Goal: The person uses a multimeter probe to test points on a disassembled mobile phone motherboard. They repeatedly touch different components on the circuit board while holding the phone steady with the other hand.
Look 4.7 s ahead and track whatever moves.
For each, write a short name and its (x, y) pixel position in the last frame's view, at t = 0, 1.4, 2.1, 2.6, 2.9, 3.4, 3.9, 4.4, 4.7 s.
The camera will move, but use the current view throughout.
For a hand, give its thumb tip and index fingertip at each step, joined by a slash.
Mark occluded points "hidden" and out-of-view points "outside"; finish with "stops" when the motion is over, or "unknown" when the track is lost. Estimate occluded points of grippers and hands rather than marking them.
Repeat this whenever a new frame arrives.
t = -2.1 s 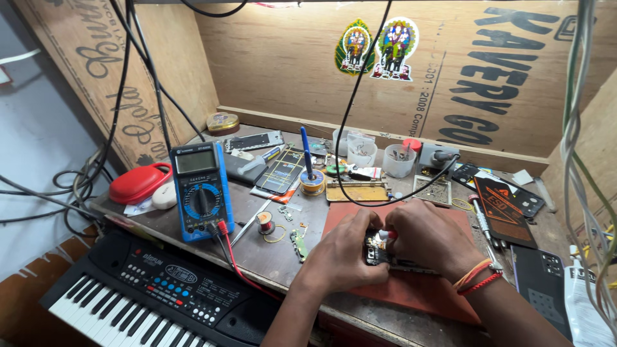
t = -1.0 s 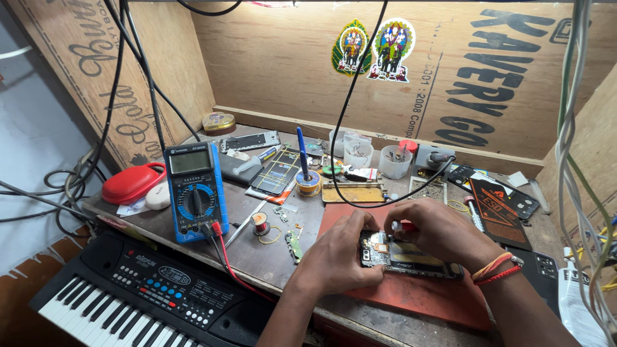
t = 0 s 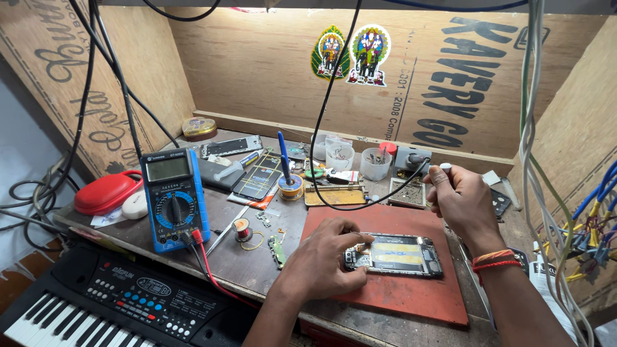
red screwdriver with white cap: (444, 173) (399, 237) (361, 237) (352, 235) (350, 236) (348, 241) (354, 254) (359, 239) (353, 234)
left hand: (363, 272)/(367, 241) (377, 283)/(365, 232) (330, 281)/(325, 235) (320, 281)/(316, 231) (317, 281)/(315, 233) (310, 286)/(307, 233) (312, 301)/(309, 242) (319, 282)/(317, 225) (311, 281)/(309, 226)
right hand: (434, 167)/(428, 185) (388, 249)/(384, 241) (351, 250)/(351, 239) (346, 248)/(333, 233) (345, 250)/(337, 235) (333, 255)/(346, 250) (342, 266)/(339, 256) (348, 255)/(345, 241) (341, 250)/(343, 249)

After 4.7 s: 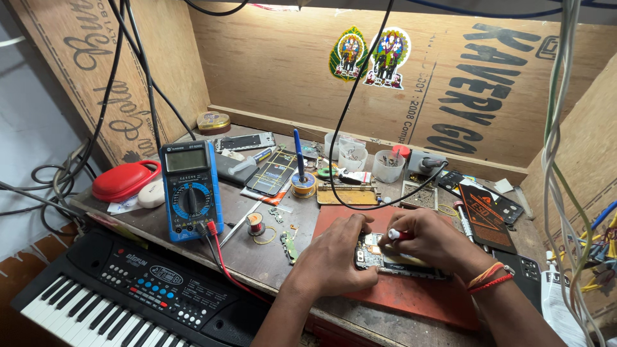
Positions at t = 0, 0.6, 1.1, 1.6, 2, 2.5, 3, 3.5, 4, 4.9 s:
red screwdriver with white cap: (401, 235) (434, 224) (421, 233) (413, 236) (408, 236) (418, 230) (495, 221) (500, 214) (488, 217) (475, 216)
left hand: (372, 272)/(367, 226) (412, 258)/(402, 214) (400, 255)/(394, 214) (394, 259)/(389, 216) (391, 261)/(385, 218) (397, 255)/(391, 220) (430, 256)/(431, 250) (441, 253)/(441, 244) (433, 253)/(431, 240) (418, 256)/(416, 235)
right hand: (390, 248)/(391, 247) (427, 234)/(420, 228) (413, 247)/(411, 242) (406, 251)/(408, 247) (401, 252)/(401, 249) (409, 244)/(411, 241) (484, 239)/(494, 239) (489, 228)/(497, 231) (474, 229)/(483, 232) (463, 233)/(470, 234)

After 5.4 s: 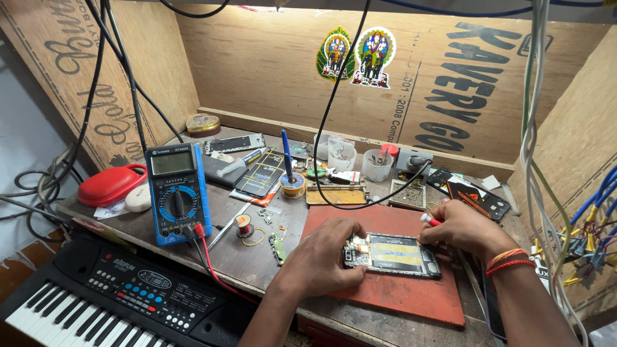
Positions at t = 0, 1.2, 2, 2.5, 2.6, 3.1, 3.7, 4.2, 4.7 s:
red screwdriver with white cap: (433, 222) (424, 207) (436, 212) (437, 214) (437, 210) (416, 211) (412, 205) (418, 208) (406, 224)
left hand: (361, 270)/(359, 238) (354, 252)/(366, 224) (374, 238)/(378, 215) (386, 250)/(378, 217) (387, 251)/(381, 217) (383, 252)/(377, 218) (380, 264)/(379, 252) (390, 258)/(395, 247) (380, 254)/(385, 242)
right hand: (422, 239)/(427, 239) (415, 203)/(418, 214) (418, 210)/(426, 224) (426, 204)/(426, 221) (424, 201)/(424, 218) (405, 206)/(405, 214) (398, 209)/(411, 228) (406, 214)/(423, 229) (398, 237)/(406, 236)

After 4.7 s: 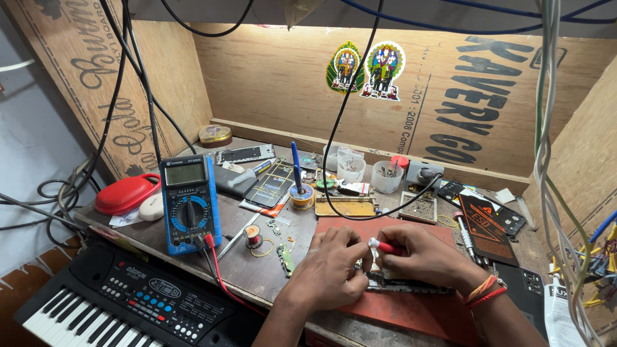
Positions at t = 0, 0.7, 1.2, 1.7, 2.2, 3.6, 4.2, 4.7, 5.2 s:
red screwdriver with white cap: (386, 248) (358, 259) (350, 265) (361, 261) (361, 268) (369, 269) (366, 268) (364, 258) (364, 255)
left hand: (358, 277)/(364, 266) (328, 286)/(341, 280) (324, 293)/(333, 286) (328, 285)/(343, 268) (329, 297)/(346, 275) (338, 308)/(350, 298) (336, 306)/(350, 296) (332, 297)/(348, 286) (335, 292)/(348, 280)
right hand: (377, 261)/(385, 259) (349, 291)/(347, 276) (341, 299)/(339, 283) (355, 292)/(354, 281) (353, 295)/(354, 287) (362, 311)/(362, 289) (359, 309)/(357, 286) (356, 299)/(358, 276) (357, 294)/(355, 272)

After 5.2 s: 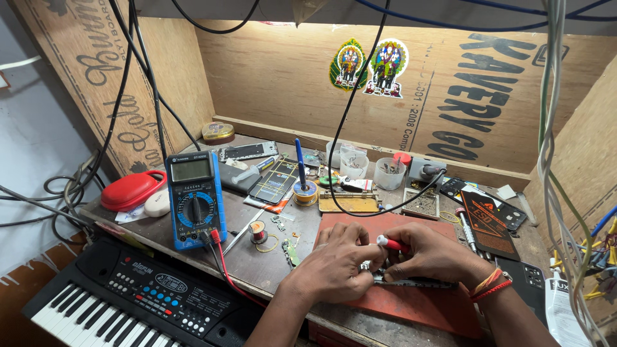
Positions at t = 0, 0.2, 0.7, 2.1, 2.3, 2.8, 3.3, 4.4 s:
red screwdriver with white cap: (391, 244) (393, 244) (395, 244) (389, 245) (383, 257) (382, 258) (396, 237) (410, 226)
tiny dark phone component: hidden hidden hidden hidden hidden hidden (366, 254) (383, 241)
left hand: (365, 278)/(376, 267) (366, 278)/(377, 268) (370, 276)/(380, 266) (346, 235)/(356, 226) (345, 239)/(358, 232) (344, 244)/(359, 235) (359, 253)/(360, 254) (377, 240)/(373, 245)
right hand: (386, 281)/(382, 261) (387, 280)/(383, 261) (390, 280)/(384, 259) (380, 263)/(385, 259) (374, 269)/(379, 262) (373, 271)/(378, 266) (378, 248)/(378, 249) (392, 241)/(388, 240)

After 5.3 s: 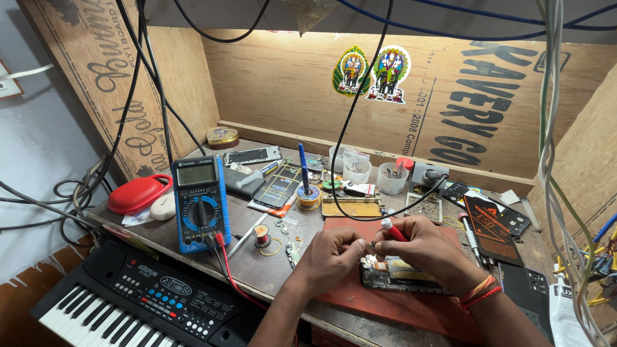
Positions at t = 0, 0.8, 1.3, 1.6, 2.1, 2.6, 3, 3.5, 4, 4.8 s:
red screwdriver with white cap: (395, 232) (393, 236) (390, 242) (391, 242) (392, 245) (391, 244) (385, 248) (395, 244) (387, 244) (400, 237)
tiny dark phone component: (370, 246) (372, 250) (370, 254) (371, 254) (368, 257) (369, 258) (369, 260) (369, 263) (366, 257) (381, 248)
left hand: (369, 244)/(365, 253) (368, 255)/(366, 256) (367, 261)/(364, 262) (367, 260)/(362, 262) (365, 262)/(361, 264) (363, 263)/(361, 264) (364, 264)/(363, 264) (365, 267)/(362, 269) (363, 263)/(361, 264) (381, 252)/(375, 256)
right hand: (377, 247)/(377, 250) (379, 249)/(377, 250) (374, 256)/(374, 258) (379, 260)/(374, 254) (375, 258)/(375, 261) (381, 258)/(375, 259) (372, 262)/(371, 266) (387, 256)/(382, 257) (372, 257)/(381, 263) (386, 251)/(386, 250)

